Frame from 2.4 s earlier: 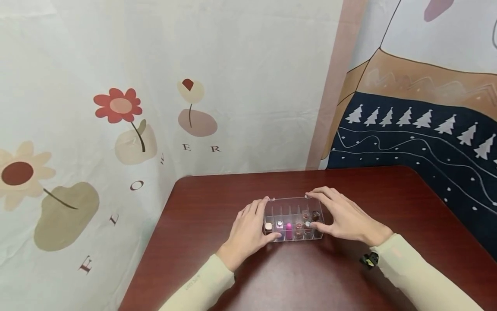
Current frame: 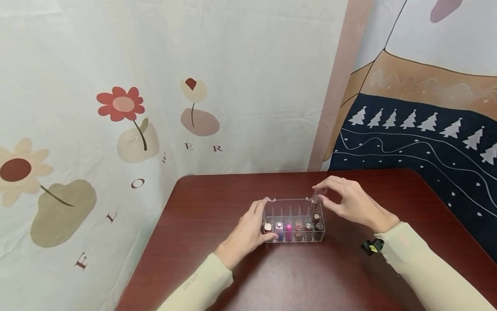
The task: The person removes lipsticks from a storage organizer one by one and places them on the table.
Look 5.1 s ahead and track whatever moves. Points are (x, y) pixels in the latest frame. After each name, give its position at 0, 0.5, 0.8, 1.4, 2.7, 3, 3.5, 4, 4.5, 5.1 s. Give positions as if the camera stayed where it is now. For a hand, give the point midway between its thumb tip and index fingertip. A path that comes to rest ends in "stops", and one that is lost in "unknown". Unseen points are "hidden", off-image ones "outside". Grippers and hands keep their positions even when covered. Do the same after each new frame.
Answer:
clear rose-gold lipstick: (315, 202) (326, 192) (331, 195) (330, 207) stops
right hand: (312, 195) (323, 187) (325, 191) (323, 204) (314, 206) (310, 211) (309, 217) stops

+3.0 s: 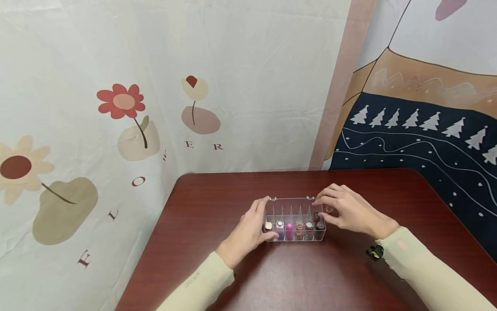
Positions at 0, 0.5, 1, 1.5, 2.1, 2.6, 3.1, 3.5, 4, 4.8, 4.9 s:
brown lipstick with metallic top: (317, 218) (317, 217) (317, 216) (317, 217) (317, 216) (319, 215) (319, 214) (321, 212) (324, 205) (338, 201) (339, 201)
right hand: (312, 210) (310, 216) (309, 218) (309, 217) (310, 216) (311, 213) (313, 209) (317, 206) (321, 201) (335, 196) (337, 196)

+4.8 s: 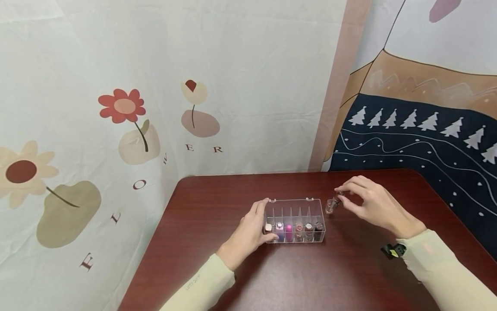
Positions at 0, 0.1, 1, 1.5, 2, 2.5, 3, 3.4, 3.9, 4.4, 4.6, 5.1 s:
right hand: (334, 196) (335, 197) (339, 201) (337, 204) (336, 205) (335, 206) (334, 204) (331, 203) (325, 207) (319, 213) (317, 216) (313, 223)

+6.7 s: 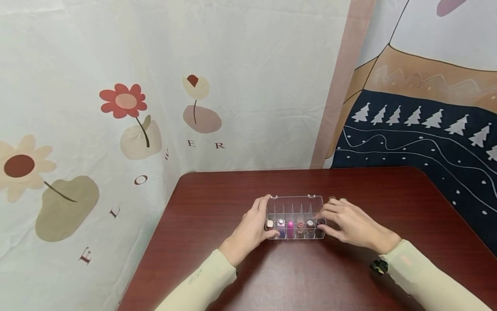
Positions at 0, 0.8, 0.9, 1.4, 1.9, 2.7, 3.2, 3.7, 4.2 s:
black lipstick: (321, 224) (321, 225) (321, 225) (322, 223) (320, 222) (323, 216) (333, 210) (345, 205) (354, 203)
right hand: (311, 225) (313, 225) (313, 225) (315, 222) (316, 218) (323, 212) (332, 207) (344, 202) (352, 200)

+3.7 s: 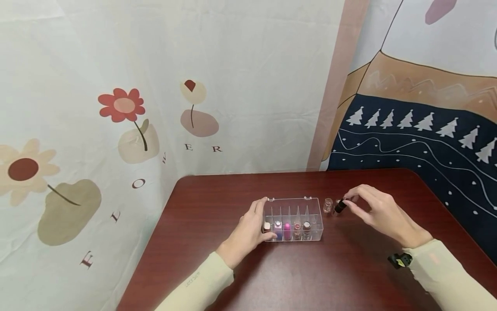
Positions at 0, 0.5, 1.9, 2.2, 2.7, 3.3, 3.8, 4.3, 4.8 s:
black lipstick: (341, 206) (350, 204) (351, 209) (350, 209) (349, 209) stops
right hand: (340, 203) (348, 201) (347, 204) (346, 205) (345, 204) (345, 204) (345, 203) (338, 205) (327, 209)

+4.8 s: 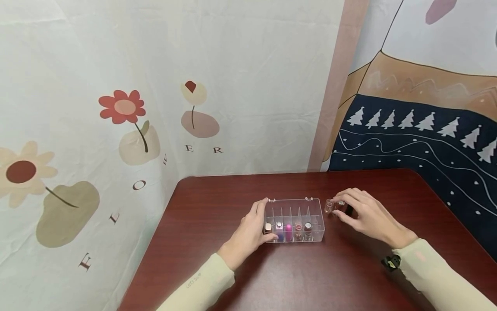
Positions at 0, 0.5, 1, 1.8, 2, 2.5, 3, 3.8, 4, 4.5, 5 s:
dark red lipstick with silver cap: (308, 229) (308, 229) (308, 229) (308, 229) (308, 229) (308, 227) (308, 227) (309, 226) (310, 224) (311, 221) (318, 213)
right hand: (329, 210) (319, 213) (310, 218) (302, 225) (301, 226) (301, 227) (301, 229) (302, 225) (302, 223) (305, 217) (315, 210)

